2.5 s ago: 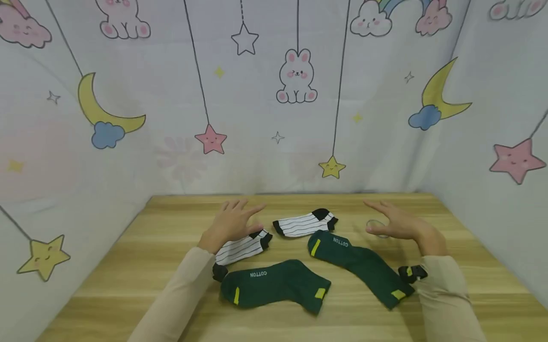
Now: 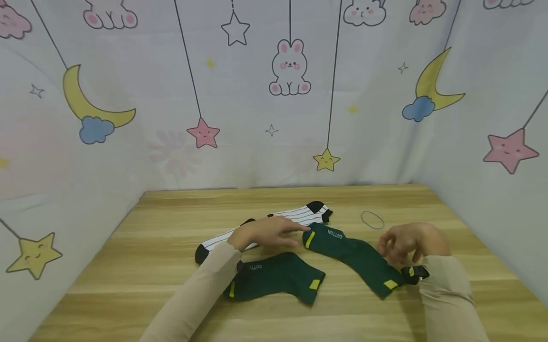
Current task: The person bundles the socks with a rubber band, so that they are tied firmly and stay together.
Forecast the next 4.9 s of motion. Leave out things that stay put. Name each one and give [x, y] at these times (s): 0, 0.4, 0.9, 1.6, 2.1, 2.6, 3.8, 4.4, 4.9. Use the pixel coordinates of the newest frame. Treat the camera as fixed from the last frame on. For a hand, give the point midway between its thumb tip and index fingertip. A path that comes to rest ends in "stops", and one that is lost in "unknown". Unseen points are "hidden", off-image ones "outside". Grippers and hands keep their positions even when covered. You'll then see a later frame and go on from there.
green sock with yellow marks: [355, 253] [355, 253] [351, 251] [347, 250] [340, 253] [339, 254] [330, 231] [318, 228] [305, 228]
left hand: [298, 235] [303, 243] [301, 244] [295, 248] [288, 250] [294, 240] [281, 224] [267, 223] [252, 226]
right hand: [381, 256] [377, 260] [373, 259] [364, 248] [366, 257] [365, 256] [357, 225] [347, 222] [334, 217]

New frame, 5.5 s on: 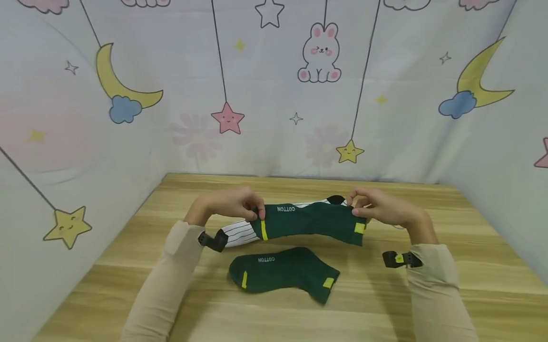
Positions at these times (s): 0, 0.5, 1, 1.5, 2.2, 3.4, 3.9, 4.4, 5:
green sock with yellow marks: [311, 219] [301, 225] [294, 234] [291, 246] [288, 262] [308, 245] [309, 241] stops
green sock with yellow marks: [285, 270] [285, 270] [285, 270] [285, 270] [285, 270] [309, 261] stops
left hand: [255, 218] [245, 224] [240, 230] [236, 237] [239, 250] [259, 240] [262, 235] [263, 235] [267, 222]
right hand: [344, 208] [338, 216] [331, 225] [330, 237] [323, 257] [335, 238] [338, 234] [337, 230] [342, 215]

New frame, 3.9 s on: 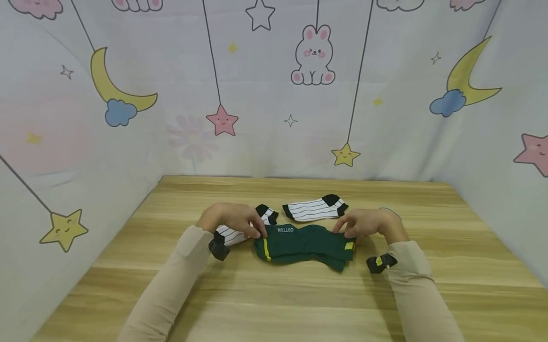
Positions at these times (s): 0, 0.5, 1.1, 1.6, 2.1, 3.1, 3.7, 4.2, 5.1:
left hand: [258, 235] [259, 235] [263, 223] [275, 217] [281, 213] [290, 222] [290, 224] [290, 223] [284, 209]
right hand: [333, 233] [333, 229] [338, 214] [339, 204] [339, 198] [337, 209] [334, 212] [332, 212] [335, 197]

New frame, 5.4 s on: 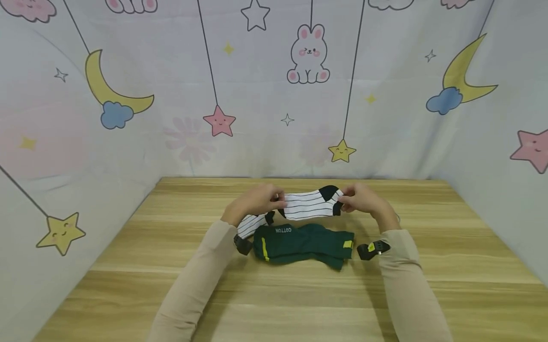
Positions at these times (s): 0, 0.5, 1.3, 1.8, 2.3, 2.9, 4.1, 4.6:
white striped sock with black heel and toe: [309, 204] [306, 208] [303, 212] [302, 220] [302, 228] [306, 236] stops
left hand: [280, 205] [275, 208] [269, 212] [265, 219] [265, 224] [268, 233] [271, 237] [272, 238]
right hand: [332, 199] [332, 200] [332, 204] [332, 209] [335, 218] [339, 226] [338, 234] [339, 234]

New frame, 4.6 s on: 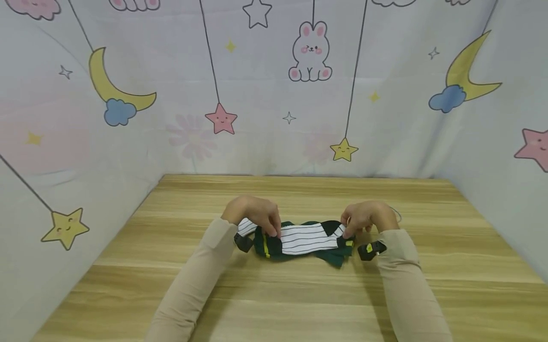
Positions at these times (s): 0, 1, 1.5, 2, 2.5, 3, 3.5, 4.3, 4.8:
left hand: [272, 235] [272, 231] [269, 231] [271, 228] [266, 221] [265, 220] [256, 222] [223, 231] [214, 228]
right hand: [340, 233] [336, 228] [334, 228] [324, 214] [321, 207] [320, 204] [314, 200] [292, 202] [281, 206]

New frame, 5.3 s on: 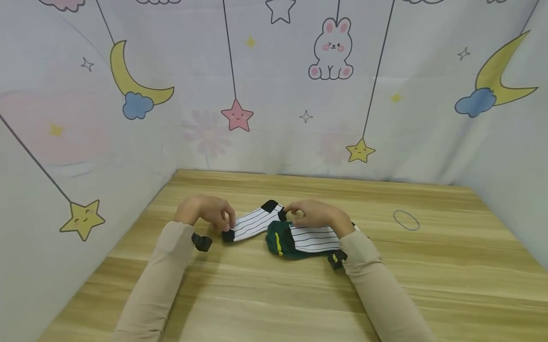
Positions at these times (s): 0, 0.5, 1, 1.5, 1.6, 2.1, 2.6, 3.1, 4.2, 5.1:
white striped sock with black heel and toe: [253, 222] [253, 224] [256, 229] [256, 229] [256, 229] [257, 225] [263, 217] [271, 213] [290, 210] [303, 211]
left hand: [226, 228] [227, 229] [228, 229] [228, 228] [227, 227] [227, 221] [232, 215] [240, 211] [258, 209] [273, 209]
right hand: [284, 215] [276, 217] [281, 224] [282, 224] [282, 223] [285, 217] [289, 210] [297, 208] [319, 208] [323, 200]

